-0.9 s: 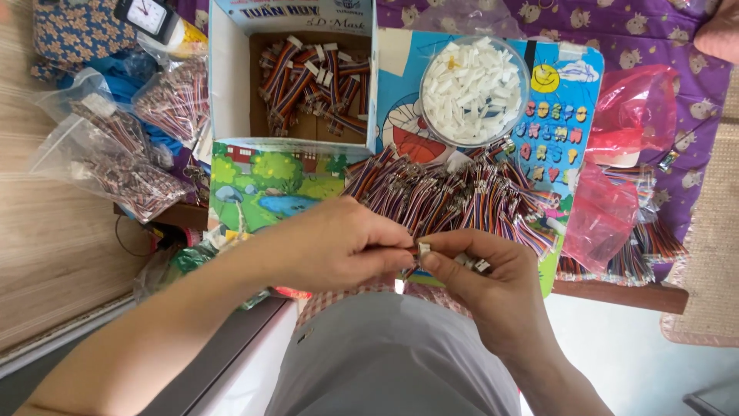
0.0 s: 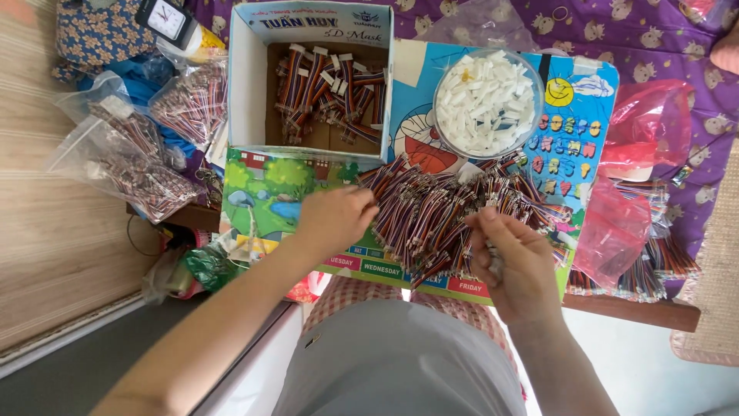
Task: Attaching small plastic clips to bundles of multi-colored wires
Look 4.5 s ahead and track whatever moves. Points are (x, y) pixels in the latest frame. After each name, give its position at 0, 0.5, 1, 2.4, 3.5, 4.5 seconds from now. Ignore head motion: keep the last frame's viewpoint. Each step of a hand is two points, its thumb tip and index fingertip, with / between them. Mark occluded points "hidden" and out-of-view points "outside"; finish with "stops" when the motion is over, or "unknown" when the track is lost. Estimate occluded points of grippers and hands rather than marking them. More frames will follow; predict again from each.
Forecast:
multi-colored wire bundle: hidden (425, 211) (419, 265) (405, 268) (409, 286) (411, 275)
small white plastic clip: hidden hidden hidden (439, 249) (447, 279) (438, 275)
handful of white plastic clips: (495, 262) (443, 261) hidden (472, 277) (482, 274) (484, 275)
left hand: (374, 213)/(367, 211) (409, 235)/(410, 219) (441, 256)/(454, 254) (419, 271)/(425, 276) (421, 291)/(417, 303) (419, 284)/(412, 294)
right hand: (488, 211)/(468, 218) (407, 249)/(397, 250) (485, 251)/(464, 236) (446, 254)/(435, 239) (455, 289)/(440, 269) (445, 280)/(437, 266)

